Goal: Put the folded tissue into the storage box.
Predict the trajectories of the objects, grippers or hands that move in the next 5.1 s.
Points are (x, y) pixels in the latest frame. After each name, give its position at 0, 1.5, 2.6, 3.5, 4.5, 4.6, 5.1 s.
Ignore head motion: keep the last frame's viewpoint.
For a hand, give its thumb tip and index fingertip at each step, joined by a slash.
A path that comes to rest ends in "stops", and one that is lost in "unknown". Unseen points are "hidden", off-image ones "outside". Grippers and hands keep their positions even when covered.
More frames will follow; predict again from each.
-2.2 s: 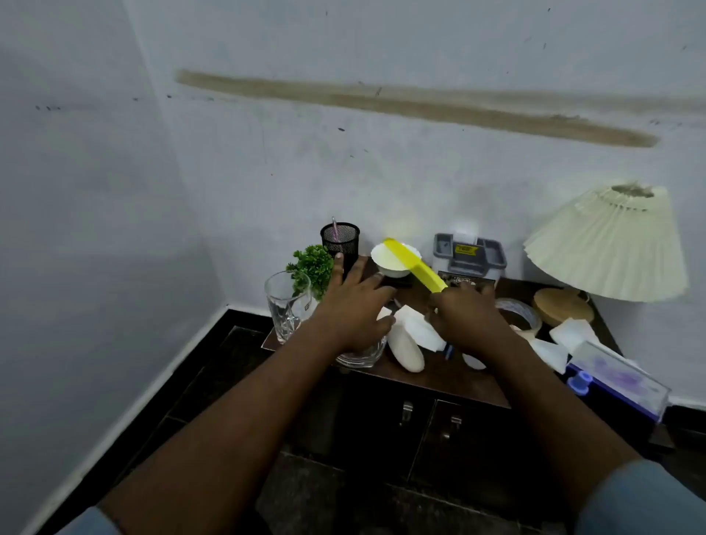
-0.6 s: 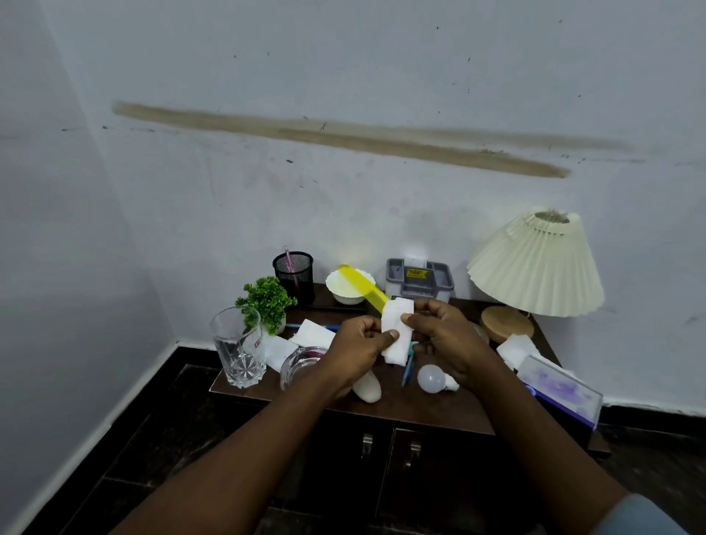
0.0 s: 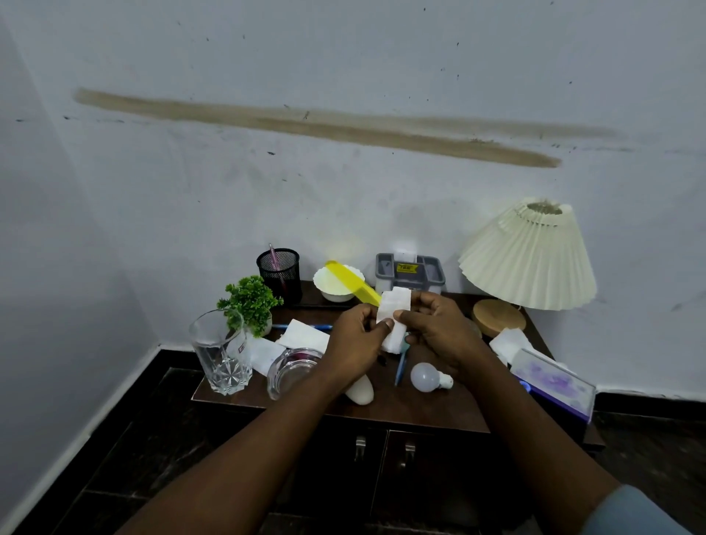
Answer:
gray plastic storage box: (409, 274) (406, 228) (451, 418) (421, 366) (418, 372) stops
folded white tissue: (394, 319) (422, 329) (494, 320) (443, 312) (412, 326) (416, 327) (416, 342)
left hand: (388, 317)/(388, 314) (387, 223)/(368, 238) (431, 408)/(399, 430) (409, 363)/(382, 360) (419, 339)/(406, 308) (415, 334)/(411, 314) (407, 333)/(406, 325)
right hand: (396, 315)/(394, 297) (429, 326)/(422, 315) (505, 315)/(505, 322) (456, 313)/(453, 306) (424, 334)/(421, 322) (424, 337)/(432, 335) (432, 333)/(425, 331)

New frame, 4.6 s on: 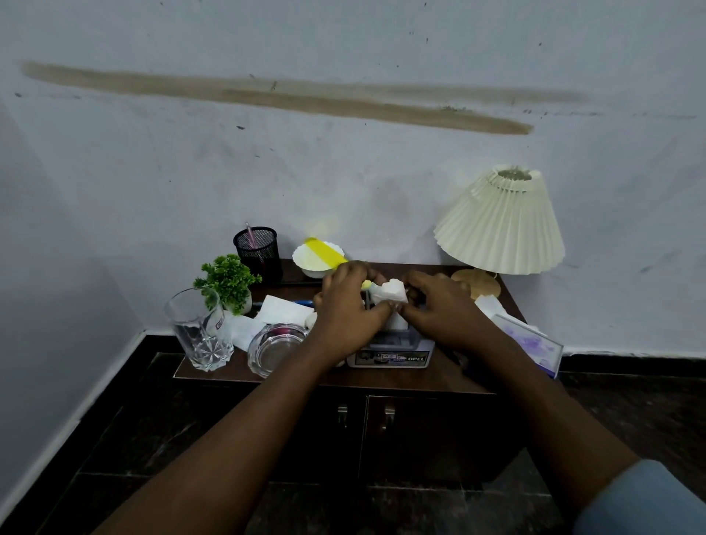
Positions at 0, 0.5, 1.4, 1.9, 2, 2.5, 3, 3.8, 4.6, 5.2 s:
folded white tissue: (389, 296) (391, 311) (393, 313) (391, 312) (391, 312) (391, 312) (382, 315) stops
folded white tissue: (460, 334) (460, 334) (460, 334) (455, 337) (455, 336) (456, 334) (403, 290) (388, 289) (424, 299) (417, 313)
left hand: (389, 302)/(385, 284) (383, 303)/(382, 296) (381, 309)/(378, 301) (379, 311)/(376, 297) (380, 310)/(375, 296) (380, 310)/(375, 295) (388, 271)/(380, 243) (386, 282)/(392, 281) (357, 271)/(359, 263) (347, 270)/(351, 264)
right hand: (399, 306)/(405, 303) (407, 302)/(401, 300) (469, 324)/(478, 322) (457, 315)/(471, 317) (457, 317)/(469, 316) (466, 315)/(472, 320) (434, 272)/(424, 258) (405, 278)/(403, 270) (442, 276)/(446, 288) (438, 286)/(445, 307)

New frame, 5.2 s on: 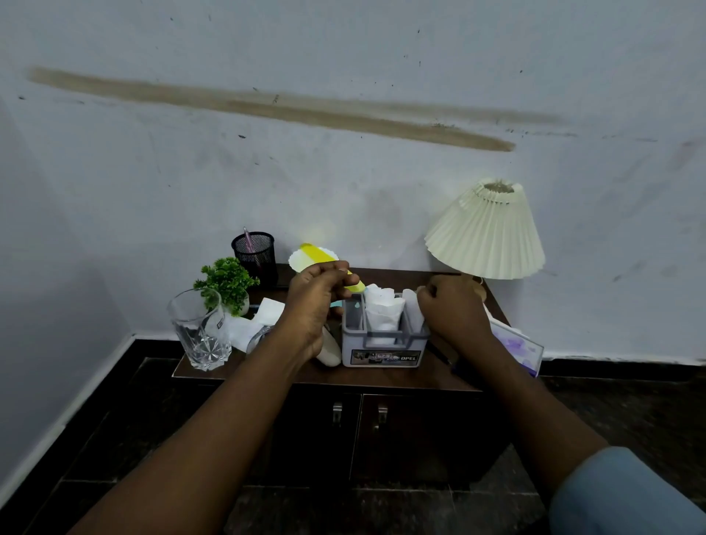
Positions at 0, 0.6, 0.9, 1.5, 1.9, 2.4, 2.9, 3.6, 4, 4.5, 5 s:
folded white tissue: (270, 311) (270, 311) (301, 313) (300, 314) (299, 319) (320, 265) (341, 285) (355, 273) (354, 284) (353, 294) (349, 311)
left hand: (344, 273)/(348, 268) (279, 304)/(285, 298) (293, 316)/(303, 310) (295, 310)/(301, 306) (300, 310)/(305, 303) (319, 249)/(313, 232) (343, 279)/(339, 250) (348, 281)/(346, 255) (341, 288)/(351, 259) (345, 298)/(359, 265) (335, 300)/(350, 267)
right hand: (428, 289)/(435, 308) (382, 264)/(394, 286) (372, 274)/(387, 293) (372, 284)/(385, 299) (389, 285)/(402, 301) (346, 276)/(353, 262) (355, 278)/(354, 276) (368, 275)/(368, 277) (363, 287)/(361, 285) (361, 298)/(370, 308) (351, 300)/(359, 299)

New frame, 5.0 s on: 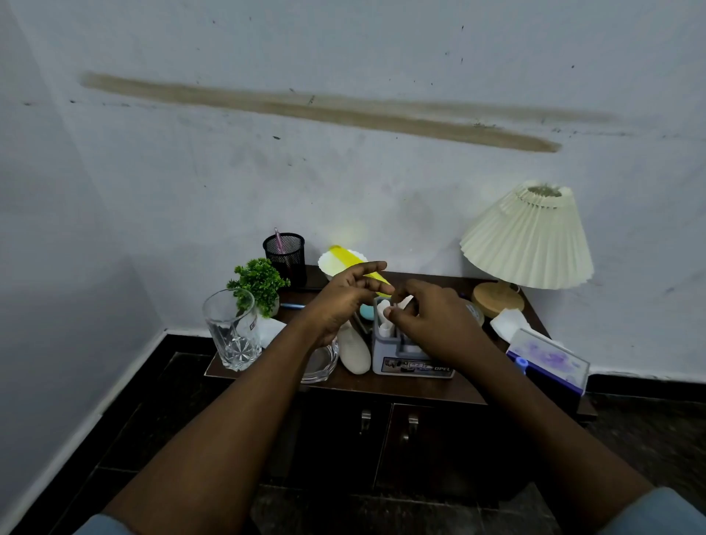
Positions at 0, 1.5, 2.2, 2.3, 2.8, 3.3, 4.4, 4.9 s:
folded white tissue: (270, 330) (284, 348) (384, 306) (388, 307) (404, 298) (442, 318) (430, 340) (437, 339)
left hand: (367, 304)/(383, 271) (299, 308)/(324, 287) (361, 286)/(357, 235) (365, 287)/(355, 245) (375, 291)/(367, 270) (417, 316)/(415, 308) (404, 325)/(414, 298) (414, 332)/(422, 305)
right hand: (386, 306)/(393, 305) (393, 297)/(384, 276) (384, 291)/(385, 272) (381, 291)/(383, 280) (401, 288)/(404, 293) (436, 301)/(436, 300) (484, 283)/(476, 282) (516, 327)/(527, 328)

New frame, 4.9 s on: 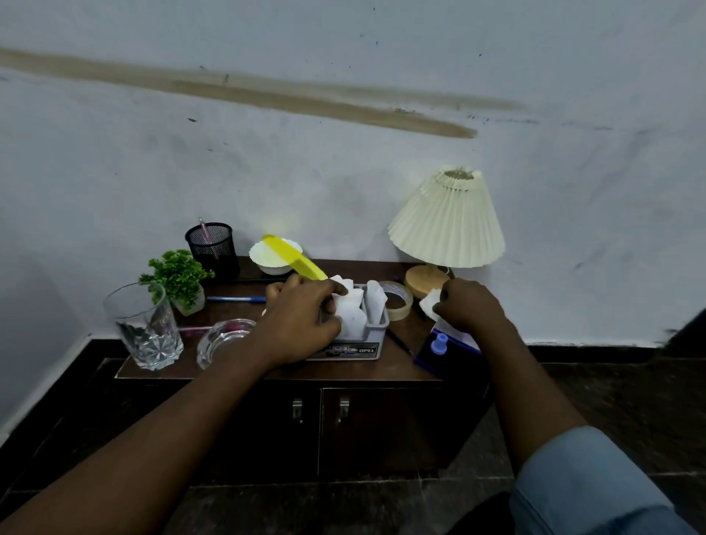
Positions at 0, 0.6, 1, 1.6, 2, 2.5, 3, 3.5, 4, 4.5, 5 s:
folded white tissue: (350, 320) (341, 318) (329, 319) stops
folded white tissue: (432, 303) (423, 281) (386, 280) (336, 274) (329, 271) (331, 286) (334, 276) (337, 266) (372, 265) (346, 317) (337, 314)
left hand: (336, 316)/(345, 289) (327, 303)/(338, 287) (338, 299)/(337, 276) (332, 264)/(333, 260) (323, 266)/(314, 260) (320, 273)/(322, 259) (328, 283)/(322, 254) (329, 284)/(320, 250) (348, 329)/(353, 298) (325, 304)/(333, 302) (338, 310)/(332, 268)
right hand: (440, 306)/(450, 306) (431, 291)/(430, 292) (395, 267)/(392, 267) (362, 234)/(343, 251) (344, 264)/(343, 267) (355, 271)/(349, 265) (358, 251)/(348, 236) (348, 259)/(348, 252) (381, 254)/(379, 245) (356, 315)/(341, 313) (350, 308)/(340, 305)

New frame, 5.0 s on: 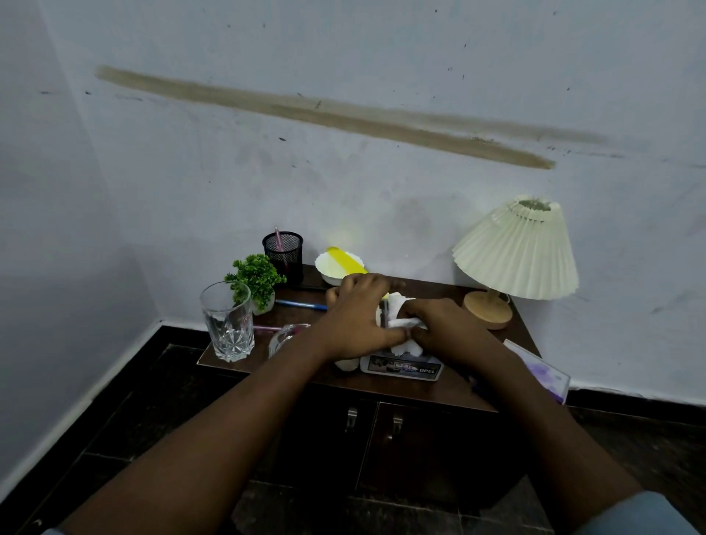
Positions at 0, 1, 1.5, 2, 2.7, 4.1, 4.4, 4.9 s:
gray plastic storage box: (403, 354) (403, 354) (403, 354) (403, 354) (409, 343) (394, 241) (400, 239) (405, 248)
folded white tissue: (405, 331) (408, 338) (408, 341) (407, 345) (398, 252) stops
left hand: (407, 328)/(402, 286) (393, 338)/(409, 287) (398, 339)/(394, 326) (395, 338)/(391, 325) (383, 353)/(367, 282) (378, 266)/(349, 217) (385, 261)/(361, 218) (391, 268)/(372, 226)
right hand: (416, 327)/(405, 323) (420, 337)/(405, 332) (417, 340)/(408, 331) (418, 334)/(403, 330) (451, 310)/(471, 327) (412, 278)/(422, 247) (420, 282)/(435, 242) (422, 291)/(433, 249)

